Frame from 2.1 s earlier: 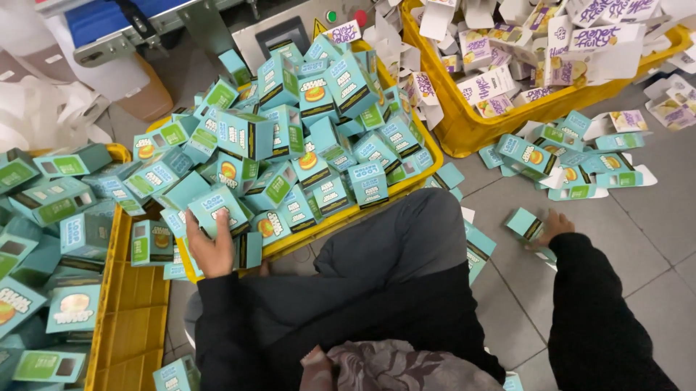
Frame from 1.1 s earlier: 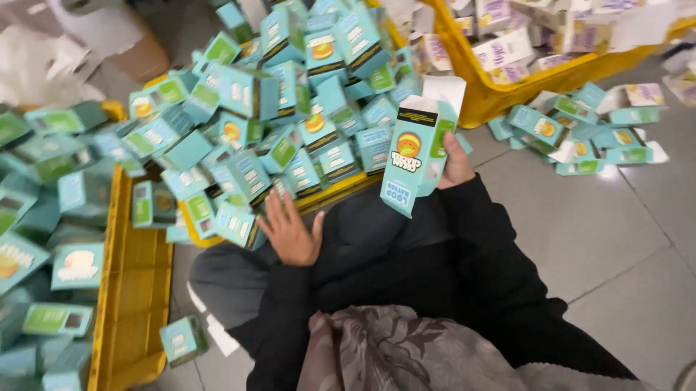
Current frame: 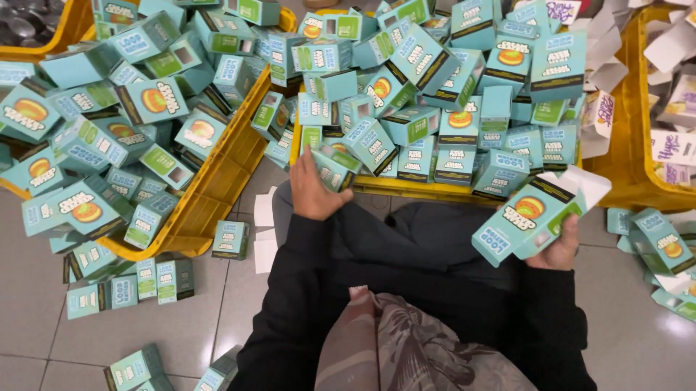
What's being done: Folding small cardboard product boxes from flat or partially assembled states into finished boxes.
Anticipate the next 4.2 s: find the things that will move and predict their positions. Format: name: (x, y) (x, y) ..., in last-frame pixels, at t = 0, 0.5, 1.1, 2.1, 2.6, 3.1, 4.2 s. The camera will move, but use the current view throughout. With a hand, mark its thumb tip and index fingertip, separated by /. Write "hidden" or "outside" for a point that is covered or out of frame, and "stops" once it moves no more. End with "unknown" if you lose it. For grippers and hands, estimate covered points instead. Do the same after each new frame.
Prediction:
teal carton with open white-lined flaps: (533, 215) (530, 217) (536, 223) (473, 216) (480, 220) (476, 229) (473, 243)
closed teal box with green side: (335, 166) (328, 145) (335, 146) stops
left hand: (347, 189)/(310, 146) (345, 174)/(307, 129) (375, 172)/(314, 123) (468, 218)/(465, 210) (471, 213)/(471, 180) (472, 219)/(467, 174) (477, 224)/(475, 204)
right hand: (570, 220)/(550, 186) (575, 219)/(550, 198) (587, 226)/(553, 204) (489, 223)/(514, 197) (494, 220)/(540, 174) (496, 225)/(512, 178) (492, 221)/(537, 187)

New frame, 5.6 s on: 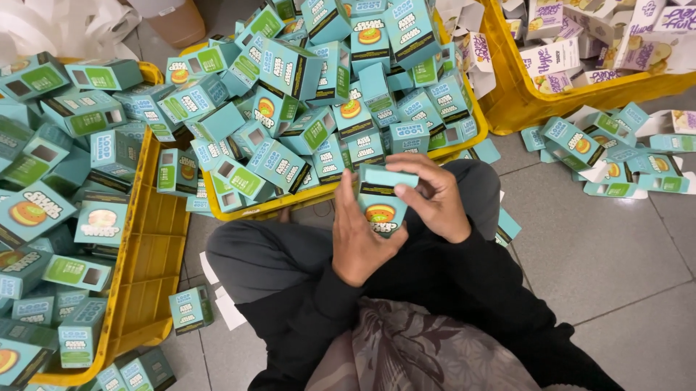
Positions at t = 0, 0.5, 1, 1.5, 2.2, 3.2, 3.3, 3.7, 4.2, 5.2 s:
teal carton with open white-lined flaps: (383, 203) (385, 204) (382, 204) (381, 205) (358, 205) (345, 212) (347, 211) (341, 217) (323, 213) (355, 187)
white card insert: (208, 268) (208, 268) (208, 268) (208, 268) (208, 268) (208, 268) (208, 268) (208, 268) (208, 268) (202, 249)
left hand: (400, 225)/(343, 169) (404, 225)/(349, 169) (402, 224)/(355, 168) (401, 224)/(361, 174) (383, 223)/(337, 179) (372, 229)/(320, 181) (378, 228)/(322, 180) (306, 187)/(366, 191) (264, 223)/(317, 200) (221, 252)/(179, 256)
right hand: (394, 186)/(388, 169) (403, 180)/(392, 172) (389, 202)/(382, 173) (388, 200)/(380, 179) (368, 195)/(371, 185) (344, 200)/(356, 192) (347, 200)/(371, 190) (361, 241)/(348, 152) (343, 228)/(340, 179) (371, 185)/(344, 184)

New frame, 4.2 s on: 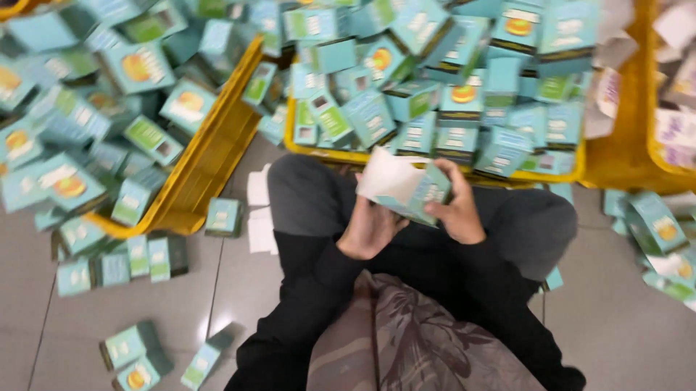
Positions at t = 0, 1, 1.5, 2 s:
teal carton with open white-lined flaps: (408, 188) (442, 176) (423, 167) (416, 153)
white card insert: (258, 187) (256, 171) (312, 186) (423, 199)
left hand: (354, 173)/(405, 173) (272, 182)/(236, 168) (290, 192)/(295, 189) (404, 201)/(411, 195)
right hand: (423, 211)/(434, 163) (463, 181)/(430, 169) (443, 185)/(431, 165) (449, 227)/(469, 178)

